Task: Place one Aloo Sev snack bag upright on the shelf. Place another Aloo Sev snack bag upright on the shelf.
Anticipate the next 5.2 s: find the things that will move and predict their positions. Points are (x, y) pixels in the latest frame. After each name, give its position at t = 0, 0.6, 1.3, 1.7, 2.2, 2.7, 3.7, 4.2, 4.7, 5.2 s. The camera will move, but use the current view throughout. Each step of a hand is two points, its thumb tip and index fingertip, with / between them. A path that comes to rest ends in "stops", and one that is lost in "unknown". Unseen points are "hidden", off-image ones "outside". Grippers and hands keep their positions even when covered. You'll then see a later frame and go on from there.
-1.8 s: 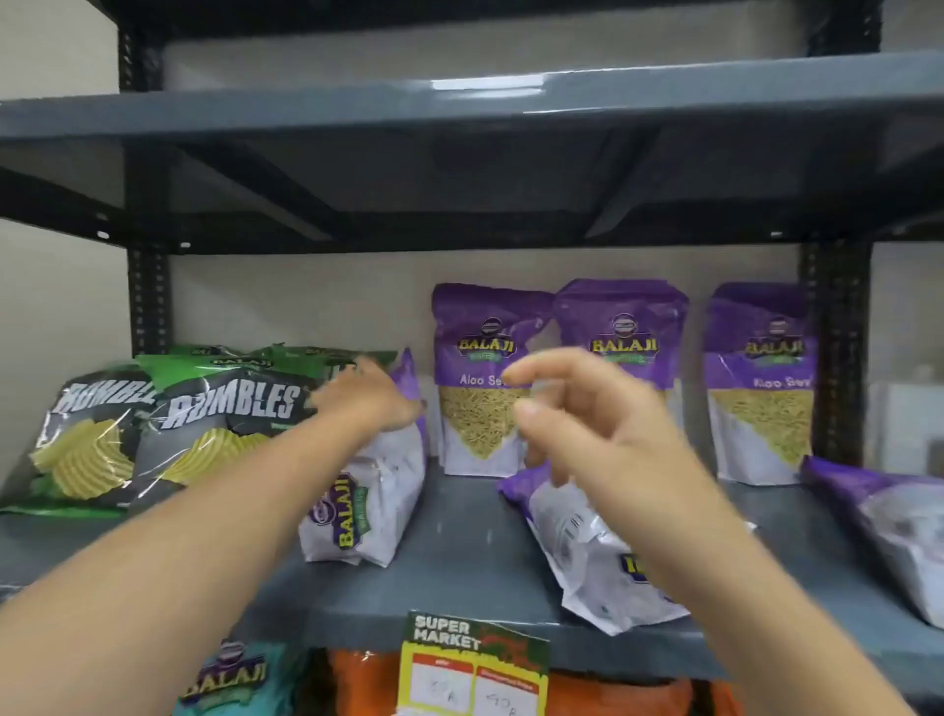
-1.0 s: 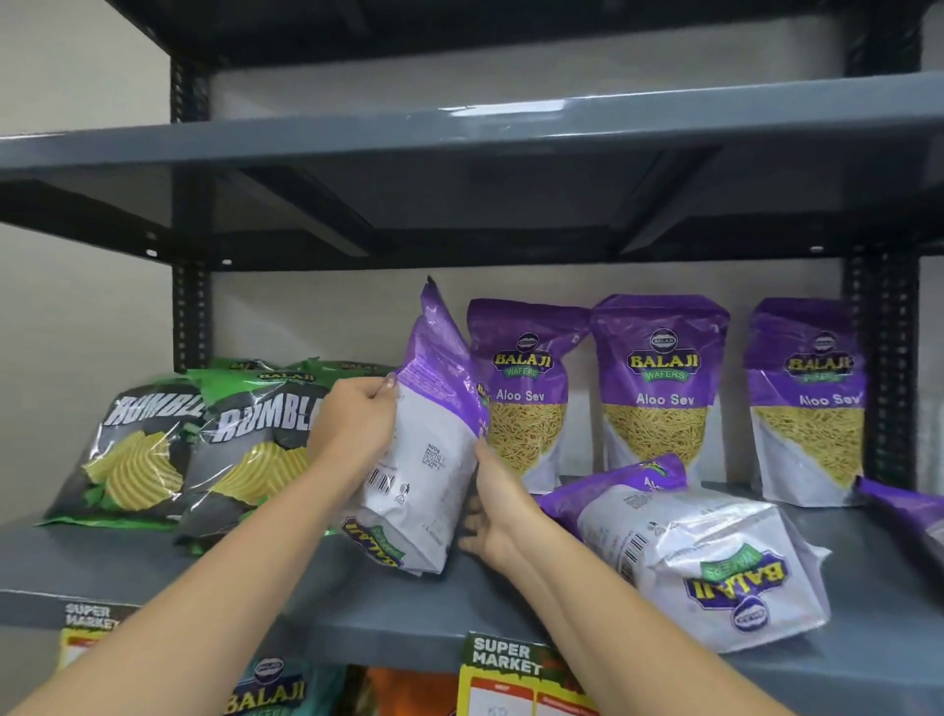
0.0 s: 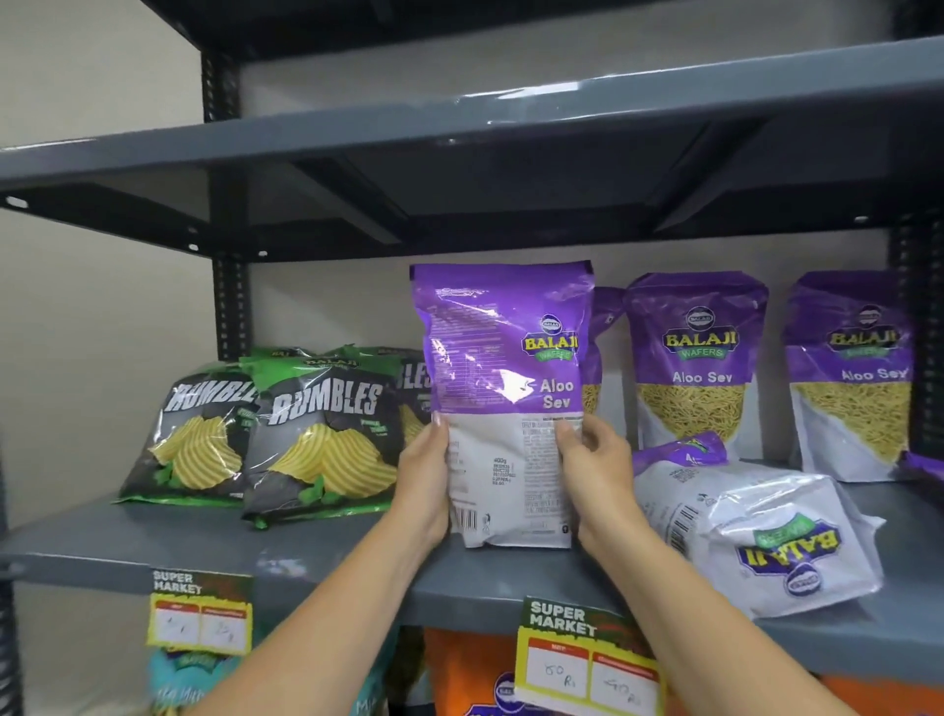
purple Aloo Sev snack bag: (506, 403) (530, 391) (520, 396) (526, 399) (513, 405) (503, 413) stops
purple Aloo Sev snack bag: (749, 524) (749, 524) (749, 524) (749, 524) (749, 524) (749, 524) (748, 526) (729, 424) (718, 398) (708, 394)
left hand: (447, 418)/(474, 421) (564, 519)/(499, 441) (486, 511)/(493, 433) (500, 485)/(508, 439) (517, 483)/(492, 433) (498, 504)/(474, 436) (735, 454)/(671, 471) (755, 462)/(655, 373) (720, 480)/(654, 365) (790, 511)/(722, 437)
right hand: (552, 423)/(545, 413) (608, 437)/(569, 434) (540, 407)/(545, 397) (518, 401)/(562, 420) (507, 425)/(548, 425) (502, 443)/(540, 436) (749, 481)/(758, 500) (770, 467)/(777, 419) (742, 465)/(746, 418) (825, 391)/(755, 418)

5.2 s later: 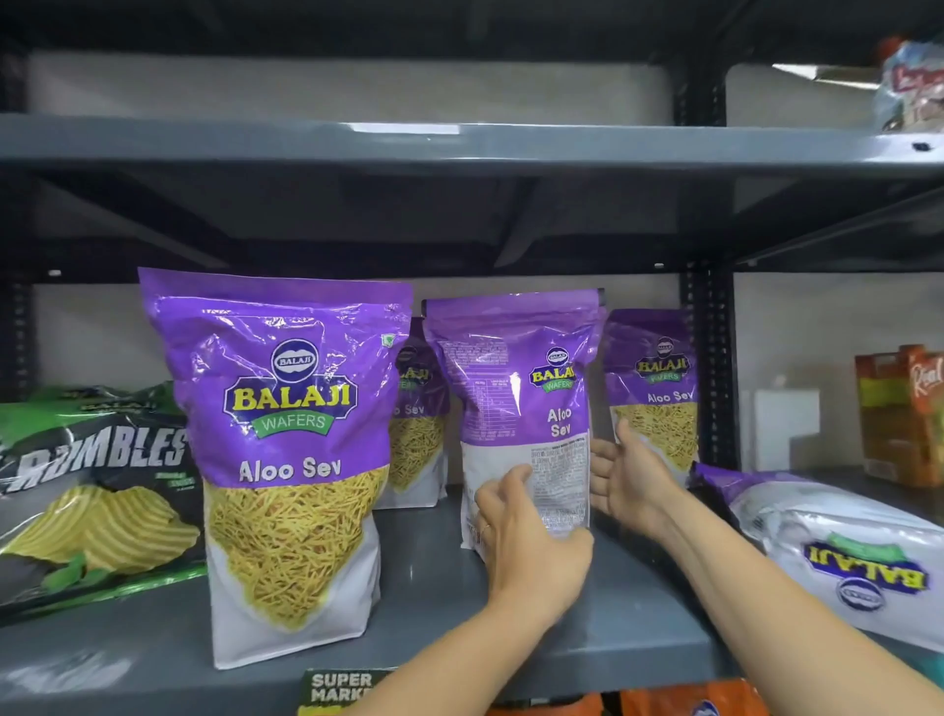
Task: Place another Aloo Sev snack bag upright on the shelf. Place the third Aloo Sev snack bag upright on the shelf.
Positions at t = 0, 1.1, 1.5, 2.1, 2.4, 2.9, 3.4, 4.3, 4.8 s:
purple Aloo Sev snack bag: (522, 425) (532, 433) (534, 431) (527, 436) (507, 445) (502, 451) (503, 450) (494, 458) (494, 458)
purple Aloo Sev snack bag: (835, 546) (835, 546) (835, 546) (835, 546) (835, 546) (835, 546) (835, 546) (845, 544) (717, 424)
left hand: (580, 534)/(531, 466) (501, 443)/(516, 447) (463, 395)/(471, 441) (532, 476)/(520, 461) (506, 487)/(506, 470) (491, 493)/(489, 470) (480, 493)/(420, 460) (822, 502)/(761, 481) (731, 491)/(641, 405)
right hand: (620, 417)/(568, 444) (567, 449)/(563, 443) (568, 454)/(568, 436) (541, 513)/(551, 468) (526, 528)/(541, 474) (517, 542)/(534, 482) (542, 537)/(572, 456) (833, 480)/(883, 462) (733, 448)/(796, 370)

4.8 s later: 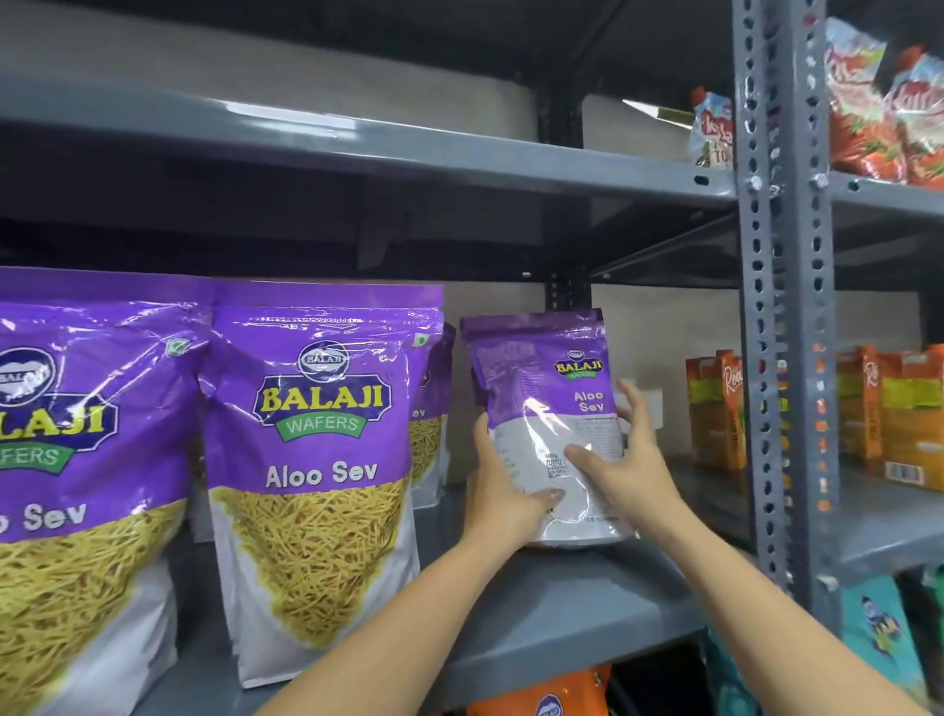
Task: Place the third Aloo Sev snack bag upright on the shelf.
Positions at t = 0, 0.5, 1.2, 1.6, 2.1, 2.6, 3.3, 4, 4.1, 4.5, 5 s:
purple Aloo Sev snack bag: (320, 475) (320, 475) (320, 475) (320, 475) (320, 475) (320, 475) (320, 475) (320, 475) (320, 475) (331, 472) (339, 472)
purple Aloo Sev snack bag: (552, 428) (533, 420) (552, 419) (551, 423) (545, 422) (553, 428) (559, 438) stops
left hand: (563, 491)/(489, 411) (553, 503)/(466, 414) (638, 521)/(528, 455) (548, 435)/(535, 458) (513, 414)/(487, 429) (539, 435)/(532, 434) (548, 454)/(522, 450) (312, 516)/(242, 469) (308, 501)/(209, 469) (342, 516)/(232, 454) (244, 612)/(155, 490)
right hand: (566, 450)/(612, 376) (594, 415)/(610, 399) (585, 450)/(572, 441) (574, 457)/(576, 422) (563, 463)/(579, 435) (568, 502)/(575, 455) (585, 519)/(587, 467) (433, 548)/(455, 477) (345, 578)/(397, 466) (327, 599)/(392, 474) (351, 573)/(430, 470)

